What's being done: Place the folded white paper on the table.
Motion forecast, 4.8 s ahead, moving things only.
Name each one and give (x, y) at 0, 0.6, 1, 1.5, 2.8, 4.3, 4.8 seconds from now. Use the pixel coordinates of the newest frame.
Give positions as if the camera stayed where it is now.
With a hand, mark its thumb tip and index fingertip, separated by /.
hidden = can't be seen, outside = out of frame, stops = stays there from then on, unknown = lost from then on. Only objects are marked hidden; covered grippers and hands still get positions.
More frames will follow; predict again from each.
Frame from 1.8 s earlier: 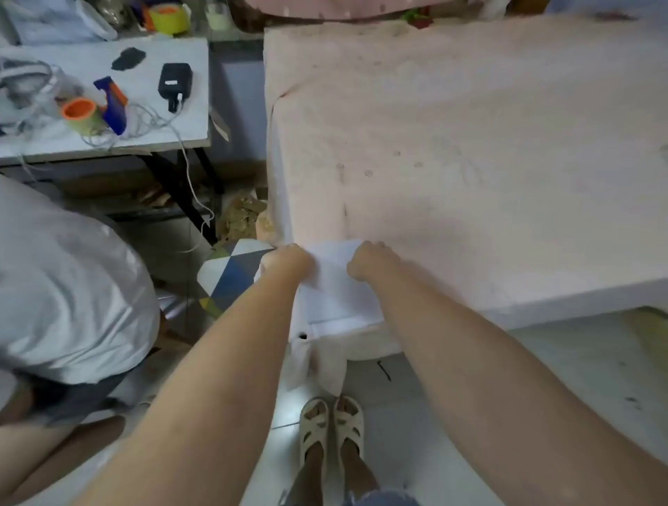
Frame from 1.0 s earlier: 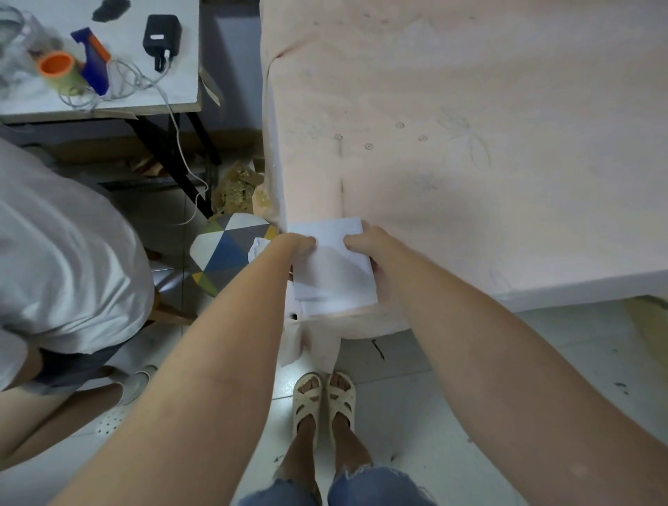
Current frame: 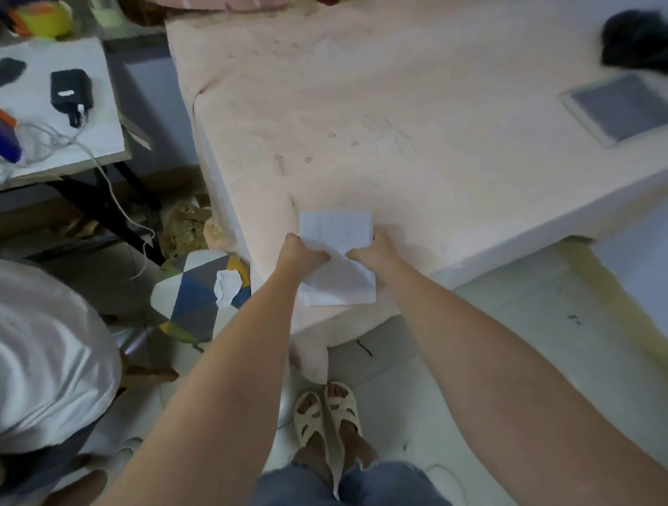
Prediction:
folded white paper: (337, 258) (421, 275) (476, 287) (532, 305) (639, 258) outside (646, 134)
left hand: (330, 252)/(302, 244) (427, 263)/(404, 248) (495, 281)/(472, 260) (572, 300)/(538, 270) outside/(657, 212) outside outside/(655, 93)
right hand: (345, 252)/(364, 239) (442, 274)/(464, 272) (510, 289)/(526, 288) (584, 313)/(597, 310) outside outside outside

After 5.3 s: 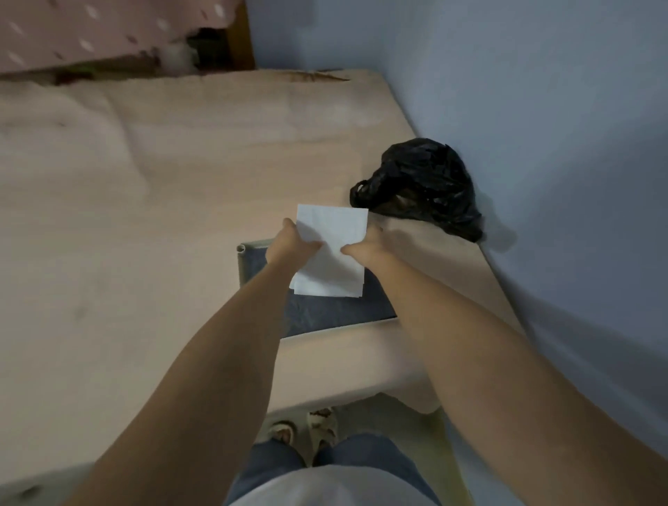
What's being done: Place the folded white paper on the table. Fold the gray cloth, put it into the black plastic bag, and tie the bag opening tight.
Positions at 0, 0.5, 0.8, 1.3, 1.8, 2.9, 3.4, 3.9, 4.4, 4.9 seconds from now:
folded white paper: (331, 251) (234, 265) (196, 291) (186, 304) (175, 305) (186, 304) stops
left hand: (319, 241)/(290, 228) (218, 259)/(189, 258) (177, 284)/(147, 282) (167, 299)/(139, 298) (155, 298)/(133, 281) (169, 311)/(158, 294) (194, 282)/(185, 260) (299, 269)/(290, 244) (308, 292)/(295, 269) (368, 266)/(354, 260)
right hand: (341, 248)/(354, 232) (245, 260)/(258, 246) (204, 287)/(229, 259) (197, 302)/(223, 272) (188, 291)/(209, 262) (186, 303)/(199, 271) (224, 281)/(230, 249) (328, 266)/(340, 239) (373, 287)/(390, 269) (378, 289)/(390, 279)

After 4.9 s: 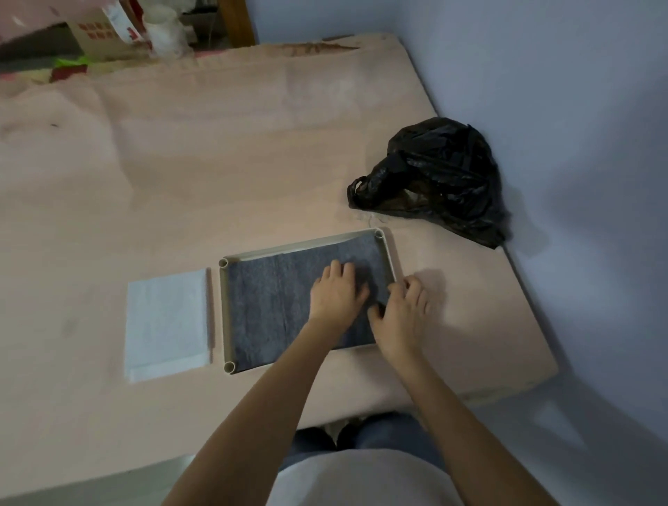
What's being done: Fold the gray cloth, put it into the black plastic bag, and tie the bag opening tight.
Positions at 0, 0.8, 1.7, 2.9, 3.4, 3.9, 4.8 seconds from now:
gray cloth: (305, 302) (285, 299) (294, 304) (289, 304) stops
left hand: (364, 280)/(349, 271) (327, 268)/(315, 258) (302, 281)/(286, 258) (309, 280)/(299, 255) (310, 279)/(299, 257) (325, 327)/(313, 275) (315, 339)/(301, 285)
right hand: (374, 306)/(389, 294) (326, 318)/(334, 312) (318, 297)/(324, 265) (310, 279)/(310, 252) (320, 278)/(330, 247) (325, 326)/(325, 279) (333, 339)/(325, 282)

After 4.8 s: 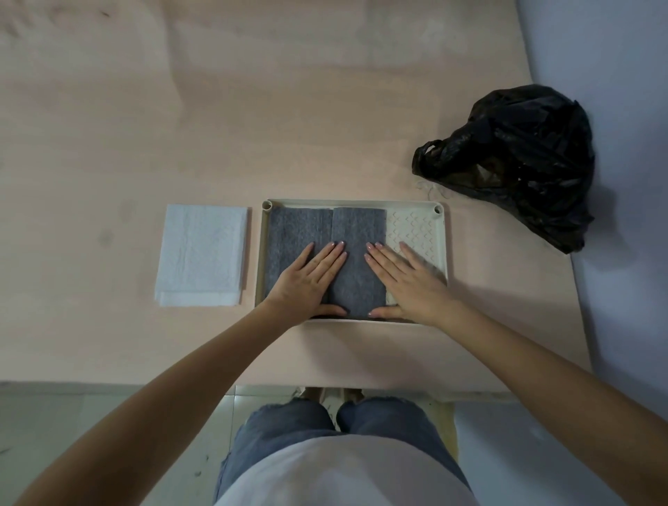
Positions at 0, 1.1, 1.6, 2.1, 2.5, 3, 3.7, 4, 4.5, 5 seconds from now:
gray cloth: (327, 263) hidden (338, 262) (361, 264) (368, 263) (367, 264) (363, 264) stops

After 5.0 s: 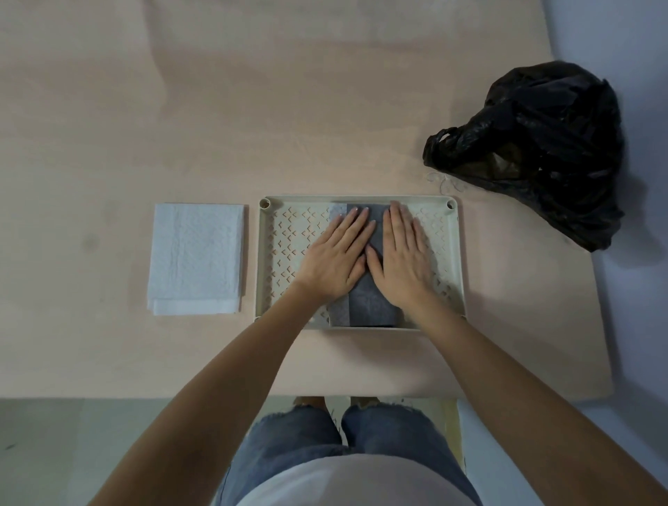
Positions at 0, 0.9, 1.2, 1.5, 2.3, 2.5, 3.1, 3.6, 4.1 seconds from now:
left hand: (366, 253)/(368, 219) (364, 291)/(355, 241) (360, 296)/(353, 246) (362, 310)/(353, 246) (351, 314)/(347, 251) (345, 306)/(340, 255) (344, 256)/(336, 245) (327, 227)/(337, 237) (337, 238)/(338, 241)
right hand: (370, 246)/(391, 210) (366, 285)/(373, 235) (367, 292)/(374, 242) (360, 305)/(364, 247) (374, 318)/(373, 252) (377, 290)/(379, 251) (379, 251)/(388, 240) (400, 232)/(393, 236) (385, 233)/(386, 246)

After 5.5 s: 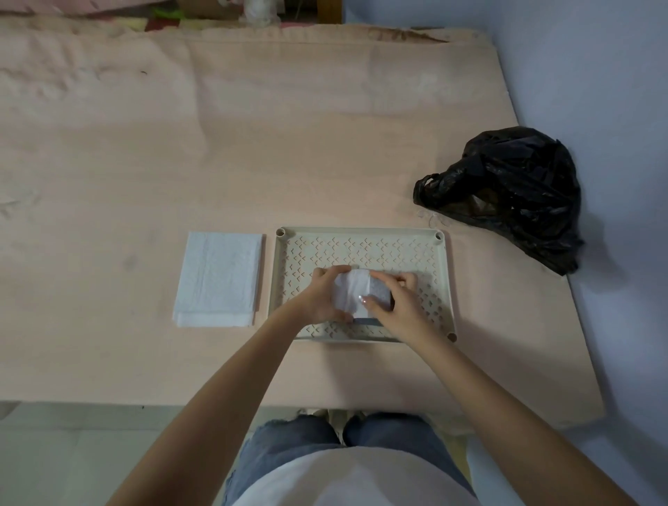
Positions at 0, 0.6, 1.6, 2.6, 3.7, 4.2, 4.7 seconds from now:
gray cloth: (361, 294) (351, 297) (360, 302) (358, 305) (362, 291) (378, 277) (428, 268)
left hand: (355, 322)/(348, 268) (352, 321)/(342, 276) (362, 282)/(347, 251) (357, 283)/(348, 257) (356, 292)/(341, 285) (371, 275)/(365, 265) (422, 284)/(420, 261)
right hand: (362, 299)/(371, 274) (352, 322)/(349, 283) (357, 302)/(356, 269) (363, 287)/(365, 265) (360, 303)/(383, 297) (384, 282)/(389, 276) (435, 275)/(437, 272)

